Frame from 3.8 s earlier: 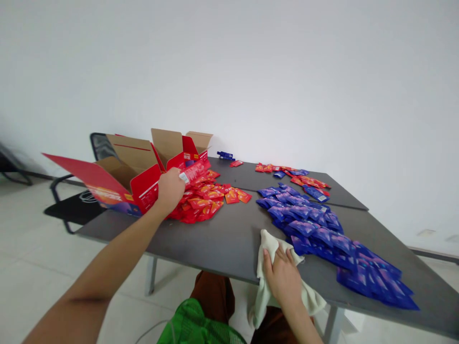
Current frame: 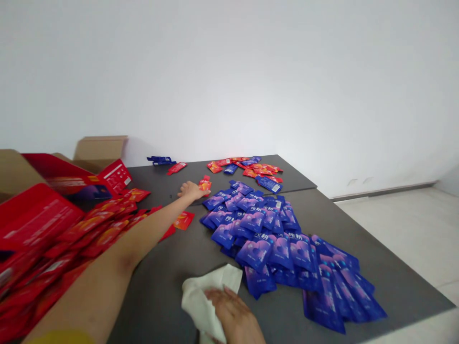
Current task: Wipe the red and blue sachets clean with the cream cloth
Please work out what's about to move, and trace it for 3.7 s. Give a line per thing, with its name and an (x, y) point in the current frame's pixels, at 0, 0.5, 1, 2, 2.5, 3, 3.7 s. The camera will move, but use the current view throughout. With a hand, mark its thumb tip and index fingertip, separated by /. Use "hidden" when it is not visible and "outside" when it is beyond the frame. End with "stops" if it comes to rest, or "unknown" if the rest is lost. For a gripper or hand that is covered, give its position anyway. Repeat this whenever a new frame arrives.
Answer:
cream cloth: (207, 298) (213, 312) outside outside outside outside outside
red sachet: (205, 185) (195, 198) (196, 301) (171, 333) outside outside (141, 342)
left hand: (207, 190)/(192, 186) (193, 198)/(193, 201) (169, 299)/(180, 298) unknown
right hand: (210, 334)/(200, 301) (213, 329)/(207, 303) outside/(153, 302) outside outside/(196, 310) outside/(151, 339) outside

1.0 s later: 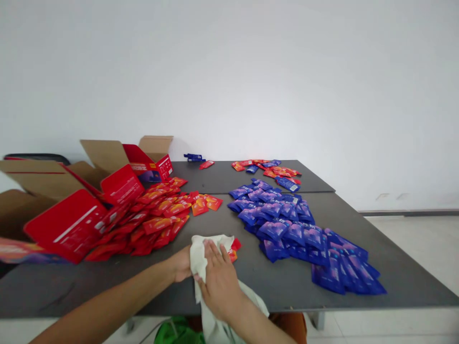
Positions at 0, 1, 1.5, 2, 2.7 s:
cream cloth: (212, 277) (220, 303) (238, 310) (213, 295) (220, 307)
red sachet: (231, 249) (215, 264) (206, 272) (200, 270) (193, 269)
right hand: (200, 274)/(203, 244) (215, 303)/(211, 291) (236, 275)/(237, 243) (204, 298)/(201, 268) (211, 294)/(211, 290)

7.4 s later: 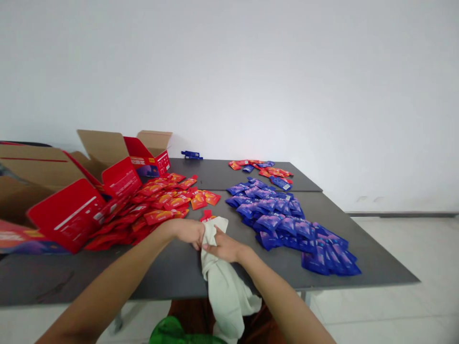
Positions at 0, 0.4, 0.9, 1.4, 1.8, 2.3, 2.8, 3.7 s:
cream cloth: (224, 277) (213, 268) (223, 274) (217, 279) (238, 271) (213, 267) (209, 265) (229, 278)
red sachet: (208, 219) (206, 219) (205, 220) (206, 220) (208, 220) (209, 229) (206, 232) (161, 187)
left hand: (199, 250)/(199, 255) (192, 237)/(198, 239) (190, 236)/(194, 238) (188, 244)/(193, 237) (219, 234)/(215, 215) (202, 236)/(207, 236) (200, 241)/(203, 239) (153, 202)/(148, 183)
right hand: (202, 247)/(201, 246) (201, 226)/(205, 222) (203, 241)/(199, 232) (204, 245)/(206, 239) (251, 235)/(246, 233) (205, 267)/(195, 235) (207, 274)/(194, 246) (240, 244)/(234, 239)

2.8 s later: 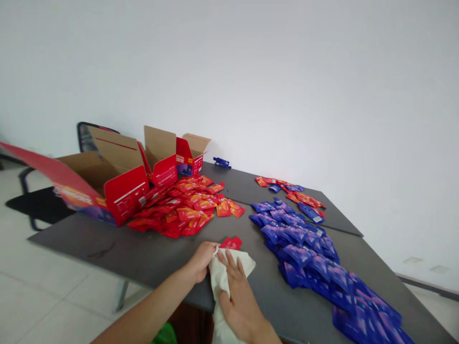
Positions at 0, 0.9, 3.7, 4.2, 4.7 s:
cream cloth: (228, 282) (252, 307) hidden hidden (270, 304)
red sachet: (229, 246) (200, 190) hidden hidden hidden
left hand: (223, 253)/(226, 252) (190, 202)/(190, 183) unknown
right hand: (225, 292)/(216, 256) (269, 272)/(261, 263) unknown

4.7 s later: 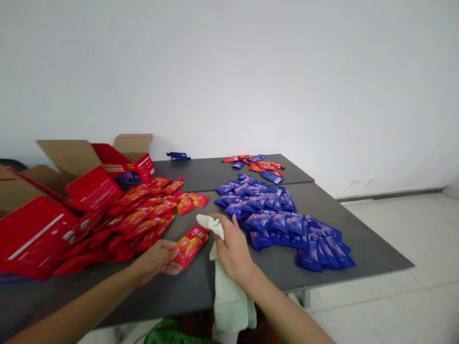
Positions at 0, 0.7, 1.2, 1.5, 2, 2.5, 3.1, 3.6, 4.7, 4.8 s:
cream cloth: (229, 282) (194, 279) (221, 278) (186, 274) (198, 285) (221, 279) (191, 288) (202, 292) (191, 310) (191, 300)
red sachet: hidden hidden (174, 274) (168, 286) (157, 311) (168, 241) (169, 283) (175, 276) (185, 247) (186, 242)
right hand: (219, 239)/(205, 220) (177, 289)/(172, 262) (189, 272)/(181, 252) (173, 311)/(160, 283) (182, 311)/(166, 286) (228, 259)/(220, 254) (176, 288)/(177, 261) (182, 275)/(183, 262) (168, 288)/(168, 270) (169, 283)/(168, 266)

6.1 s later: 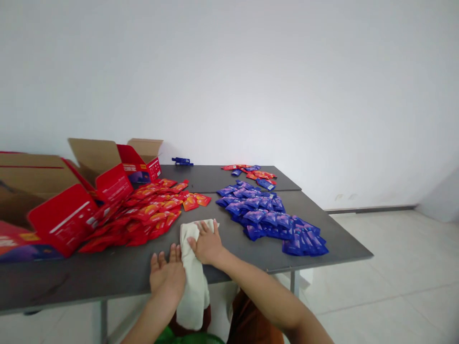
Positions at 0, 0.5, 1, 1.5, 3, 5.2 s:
cream cloth: (193, 269) (195, 279) (204, 299) (227, 278) (232, 268) hidden
left hand: (172, 266)/(179, 250) (169, 265)/(179, 252) (172, 260)/(179, 246) (194, 256)/(190, 242) unknown
right hand: (188, 240)/(194, 231) (189, 236)/(193, 226) (198, 280)/(197, 277) (245, 239)/(240, 253) (249, 236)/(244, 249) unknown

